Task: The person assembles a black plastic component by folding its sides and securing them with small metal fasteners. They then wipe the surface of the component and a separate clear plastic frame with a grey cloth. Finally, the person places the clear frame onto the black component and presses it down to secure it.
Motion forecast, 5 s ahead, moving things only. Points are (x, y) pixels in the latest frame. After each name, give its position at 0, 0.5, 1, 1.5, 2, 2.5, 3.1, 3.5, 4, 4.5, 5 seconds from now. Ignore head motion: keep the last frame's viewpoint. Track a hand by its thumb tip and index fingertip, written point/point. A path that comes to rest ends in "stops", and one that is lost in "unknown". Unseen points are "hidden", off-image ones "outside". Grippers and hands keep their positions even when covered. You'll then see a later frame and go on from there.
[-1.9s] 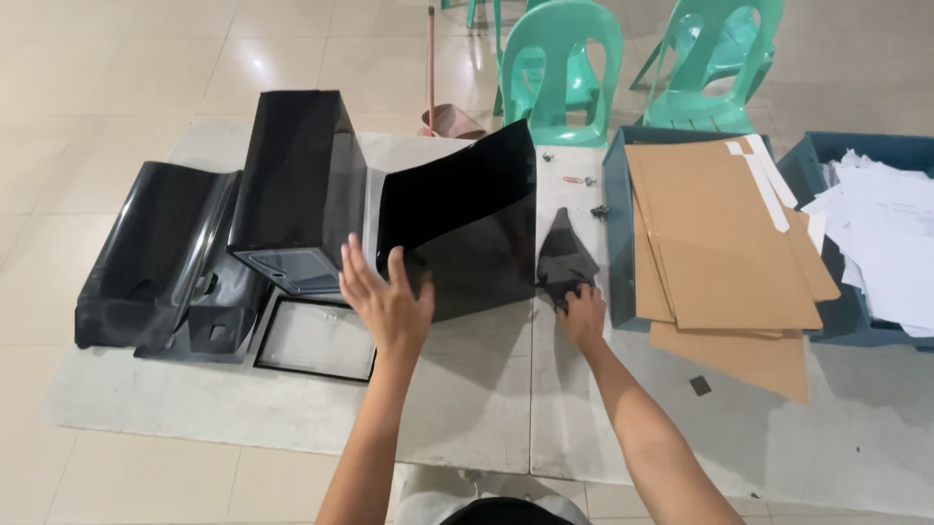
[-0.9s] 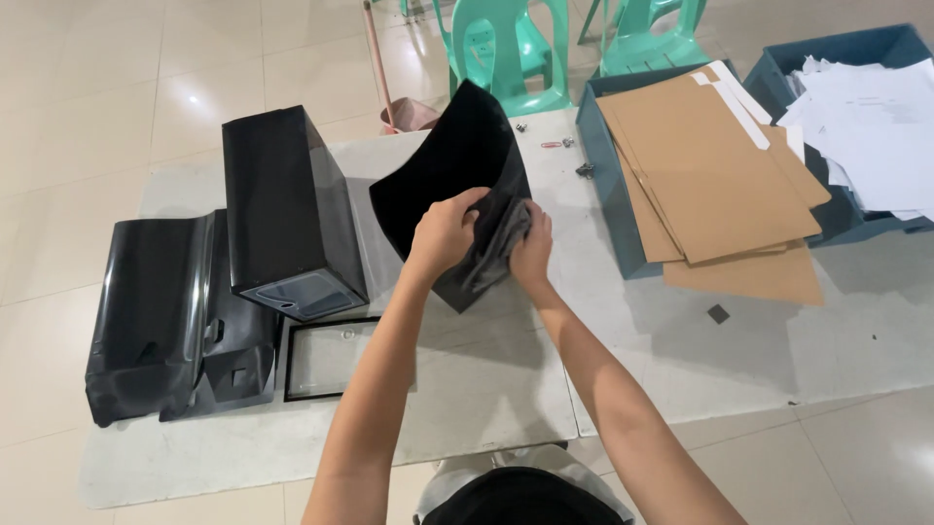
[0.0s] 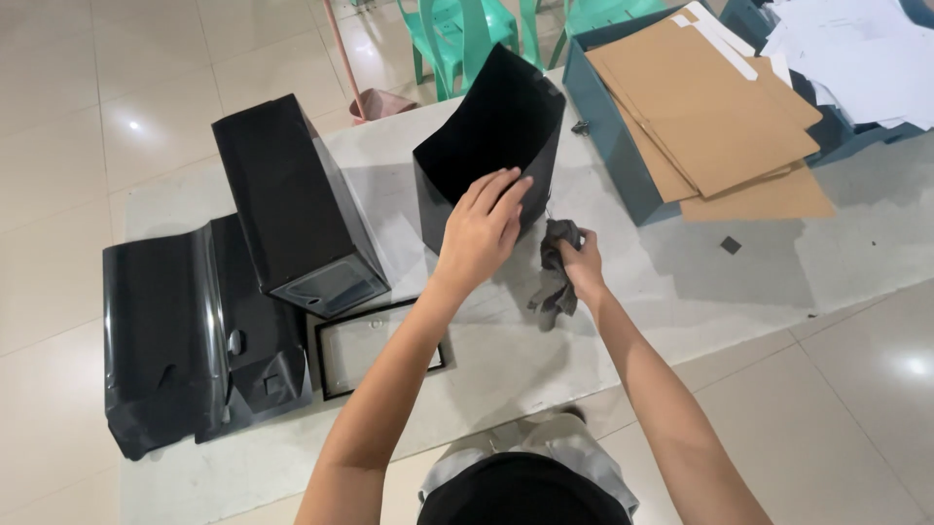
open black plastic box shell: (487, 153) (461, 181) stops
grey cloth: (556, 271) (520, 330) (465, 357) (456, 360) (374, 374) (431, 386) (527, 332) (621, 297) (565, 333) (713, 305) (623, 394)
clear plastic panel with black frame: (375, 349) (375, 349) (376, 326) (409, 336) (435, 333) (452, 355) (514, 330) (546, 324) (568, 266) (594, 281) (589, 294)
left hand: (515, 213)/(524, 181) (466, 316)/(470, 285) (377, 345)/(353, 319) (376, 354)/(342, 337) (400, 365)/(393, 332) (416, 383)/(410, 336) (473, 349)/(461, 300) (504, 355)/(499, 298) (519, 283)/(511, 245) (512, 282)/(518, 258) (563, 277)/(562, 241)
right hand: (556, 240)/(568, 230) (514, 289)/(519, 269) (461, 315)/(466, 308) (444, 338)/(461, 313) (389, 371)/(393, 338) (436, 337)/(445, 302) (526, 281)/(546, 258) (615, 241)/(633, 226) (567, 319)/(576, 294) (694, 272)/(702, 235) (604, 401)/(606, 365)

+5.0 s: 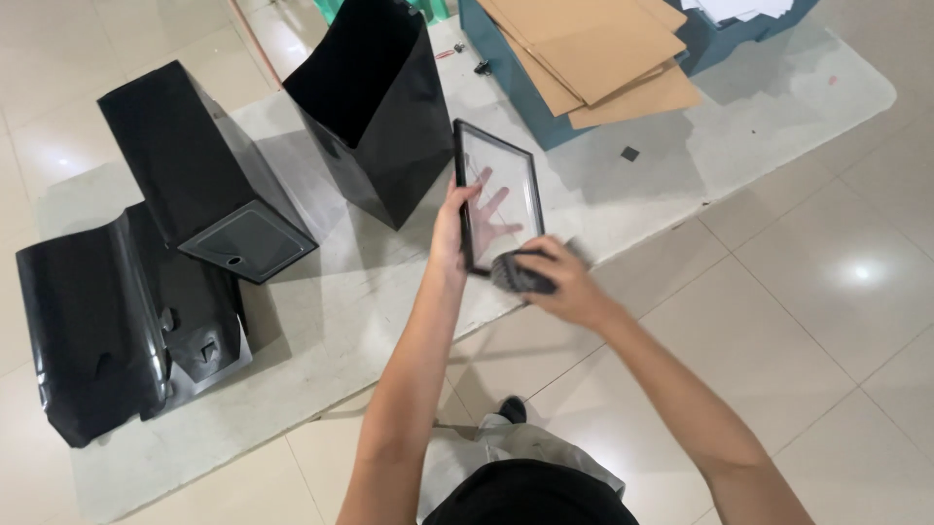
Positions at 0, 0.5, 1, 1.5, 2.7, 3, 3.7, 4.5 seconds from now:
open black plastic box shell: (372, 109) (372, 109) (372, 109) (372, 109) (372, 109) (372, 109) (397, 161) (408, 183)
grey cloth: (528, 270) (528, 192) (489, 204) (490, 171) (510, 207) stops
clear plastic panel with black frame: (499, 201) (513, 212) (495, 256) (471, 208) (480, 54) (438, 37) (415, 70) (394, 158)
left hand: (468, 184)/(471, 160) (516, 225)/(496, 178) (480, 225)/(472, 197) (455, 184)/(444, 152) (472, 73)/(461, 58) (443, 59)/(434, 66) (341, 156)/(299, 151) (335, 149)/(293, 140)
right hand: (527, 296)/(522, 260) (522, 173)/(534, 137) (482, 200)/(482, 166) (485, 164)/(495, 138) (521, 148)/(517, 149) (544, 75)/(502, 85) (451, 5)/(453, 18) (424, 101)/(435, 72)

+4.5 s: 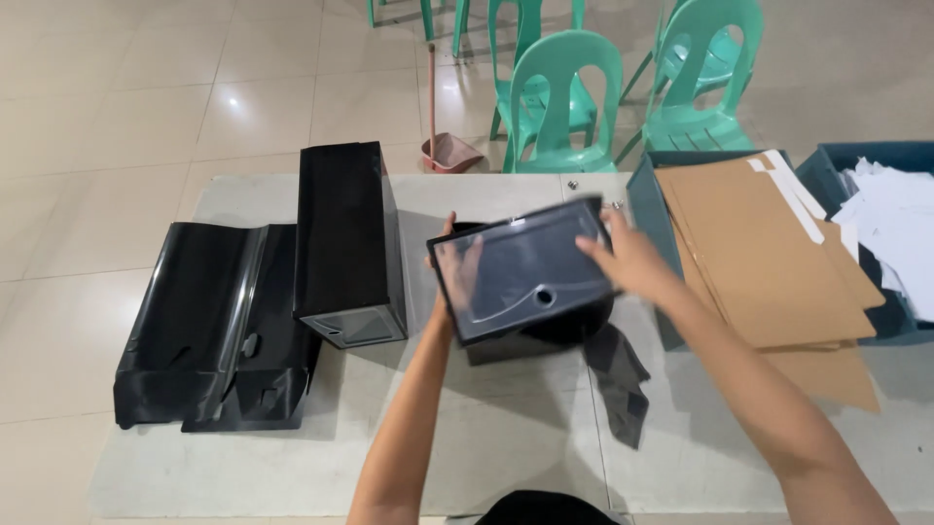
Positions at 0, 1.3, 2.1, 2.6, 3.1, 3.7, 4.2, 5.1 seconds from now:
open black plastic box shell: (525, 292) (555, 311) (556, 307) (555, 308) (552, 305) (546, 305) (538, 301) (537, 298)
clear plastic panel with black frame: (525, 271) (572, 267) (568, 255) (572, 266) (566, 257) (554, 268) (543, 270) (550, 264)
left hand: (473, 237)/(439, 214) (478, 254)/(476, 237) (468, 246)/(473, 231) (466, 245)/(478, 236) (457, 238)/(476, 222) (467, 232)/(473, 211) (455, 232)/(463, 213) (444, 238)/(459, 220)
right hand: (582, 237)/(603, 209) (637, 245)/(647, 217) (632, 237)/(642, 209) (631, 242)/(643, 208) (623, 235)/(640, 199) (648, 235)/(639, 219) (627, 221)/(600, 206) (610, 202)/(605, 200)

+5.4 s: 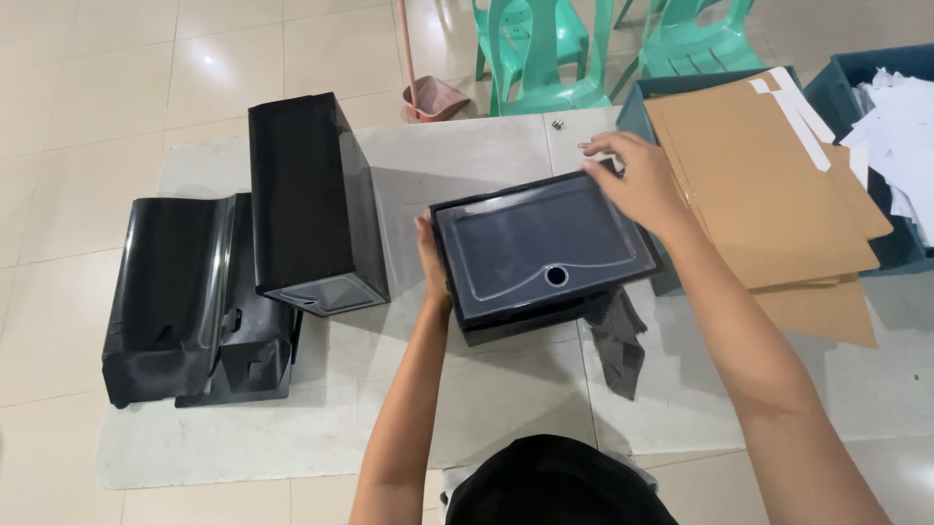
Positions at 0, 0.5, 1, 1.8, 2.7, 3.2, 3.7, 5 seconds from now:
clear plastic panel with black frame: (544, 244) (547, 223) (557, 229) (552, 204) (556, 214) (561, 216) (558, 190) (553, 223)
left hand: (416, 221)/(454, 203) (417, 218)/(440, 218) (438, 217)/(444, 205) (439, 213)/(446, 200) stops
right hand: (586, 165)/(588, 155) (506, 308)/(481, 243) (536, 275)/(499, 257) (540, 244)/(493, 229) (527, 255)/(482, 238) (535, 257)/(492, 238) (546, 237)/(498, 227) (522, 276)/(476, 245)

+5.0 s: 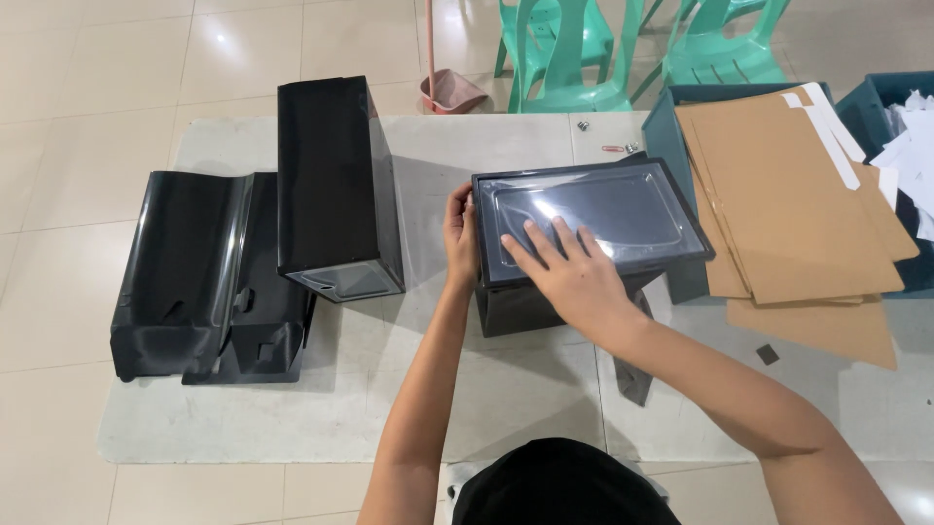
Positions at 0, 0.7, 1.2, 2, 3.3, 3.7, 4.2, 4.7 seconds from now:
open black plastic box shell: (563, 265) (561, 265) (568, 263) (571, 259) (577, 250) stops
clear plastic panel with black frame: (588, 220) (597, 192) (603, 198) (612, 168) (601, 181) stops
left hand: (470, 201)/(475, 186) (518, 295)/(470, 213) (520, 281)/(485, 208) (517, 282)/(482, 211) (505, 247)/(473, 208) (502, 242)/(493, 207) (500, 238)/(497, 225) (497, 236)/(498, 225)
right hand: (552, 271)/(509, 236) (581, 238)/(532, 213) (583, 241)/(534, 214) (586, 220)/(530, 204) (583, 245)/(542, 218) (585, 248)/(544, 226) (590, 247)/(540, 222) (595, 247)/(540, 226)

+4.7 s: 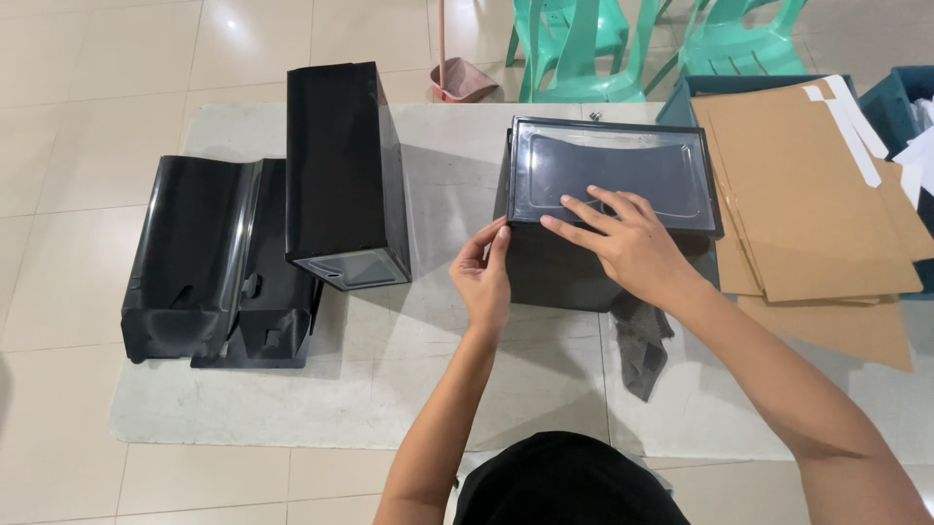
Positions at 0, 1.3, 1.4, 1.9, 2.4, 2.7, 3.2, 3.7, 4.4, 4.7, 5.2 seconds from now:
clear plastic panel with black frame: (613, 176) (618, 190) (622, 194) (629, 194) (636, 196) (616, 201) (620, 188) (616, 180) (603, 161) (600, 166) (605, 174)
left hand: (503, 230)/(504, 219) (500, 232)/(501, 221) (500, 230)/(501, 219) (498, 229)/(497, 219) (496, 230)/(495, 218) (498, 227)/(497, 218) (497, 231)/(498, 219) (506, 237)/(501, 223) (503, 239)/(501, 225) (471, 182)/(476, 162) (501, 158)/(519, 150)
right hand: (603, 243)/(547, 221) (594, 253)/(537, 229) (593, 255)/(539, 230) (590, 258)/(540, 232) (586, 258)/(539, 225) (588, 263)/(536, 235) (591, 254)/(539, 234) (600, 248)/(545, 229) (604, 237)/(547, 222) (575, 244)/(540, 222) (524, 240)/(543, 234)

